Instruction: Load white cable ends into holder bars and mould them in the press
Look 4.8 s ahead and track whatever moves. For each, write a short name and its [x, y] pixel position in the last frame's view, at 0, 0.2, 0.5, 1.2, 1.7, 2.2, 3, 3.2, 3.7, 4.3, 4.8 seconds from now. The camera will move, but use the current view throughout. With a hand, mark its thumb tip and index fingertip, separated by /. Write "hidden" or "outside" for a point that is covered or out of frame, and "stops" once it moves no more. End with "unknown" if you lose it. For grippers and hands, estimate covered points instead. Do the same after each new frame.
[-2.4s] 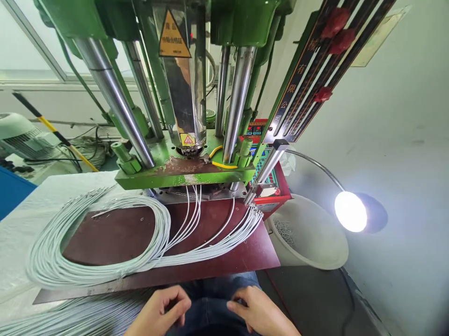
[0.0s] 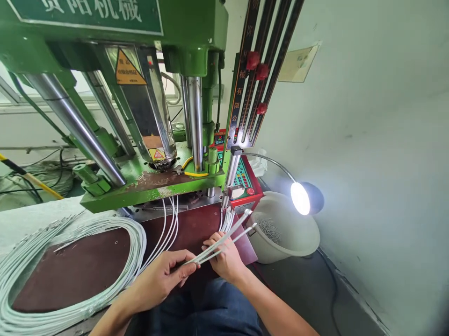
bunch of four white cables with bare metal plugs: [210, 251] [209, 253] [223, 280] [228, 270] [207, 280] [203, 287] [217, 293] stops
grey metal holder bar: hidden hidden hidden hidden hidden [192, 213] [223, 236] stops
left hand: [201, 268]/[195, 280] [203, 277]/[194, 290] unknown
right hand: [205, 252]/[200, 245] [205, 281]/[201, 239] [216, 246]/[204, 258] [216, 239]/[207, 233] [189, 216]/[185, 217] [186, 216]/[188, 214] [226, 240]/[217, 244] [224, 242]/[215, 243] [226, 243]/[216, 238] stops

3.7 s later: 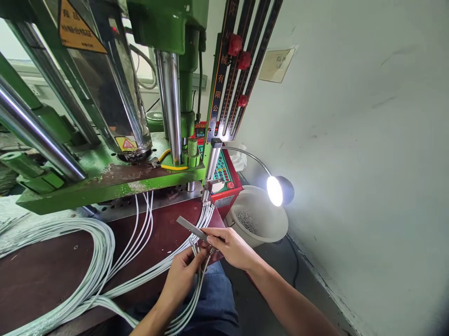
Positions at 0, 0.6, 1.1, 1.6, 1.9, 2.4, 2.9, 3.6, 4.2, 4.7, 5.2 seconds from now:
left hand: [210, 250]/[209, 260] [206, 246]/[204, 261] [206, 250]/[204, 267] [205, 250]/[200, 268] [204, 252]/[198, 268] [204, 249]/[201, 266] [194, 244]/[196, 248] [199, 243]/[197, 261] [198, 241]/[197, 260] [186, 241]/[192, 242] [181, 232]/[180, 238]
right hand: [204, 239]/[194, 234] [208, 237]/[197, 231] [206, 238]/[195, 233] [204, 241]/[194, 233] [204, 242]/[194, 234] [205, 241]/[194, 234] [207, 244]/[199, 235] [202, 248]/[191, 232] [201, 246]/[190, 230] [201, 241]/[199, 235] [202, 240]/[197, 231]

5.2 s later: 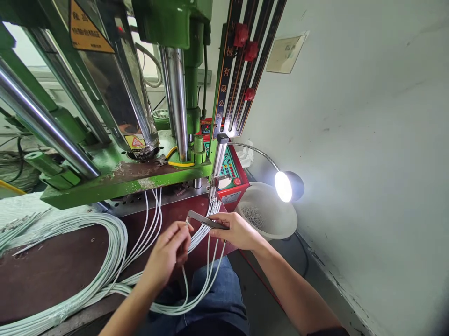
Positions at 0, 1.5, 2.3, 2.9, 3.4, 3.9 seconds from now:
bunch of four white cables with bare metal plugs: [207, 278] [207, 269] [196, 240] stops
grey metal holder bar: [208, 221] [198, 219] [178, 214] stops
bunch of four white cables with moulded plugs: [154, 220] [154, 220] [152, 207] [146, 205] [140, 221] [148, 238]
grey metal holder bar: hidden hidden hidden hidden [154, 188] [156, 202]
left hand: [188, 227]/[187, 232] [197, 232]/[197, 241] [151, 189]/[156, 192] [154, 186]/[157, 186] [150, 212]/[156, 216] [158, 221]/[160, 226]
right hand: [208, 234]/[204, 226] [201, 231]/[194, 226] [178, 207]/[176, 207] unknown

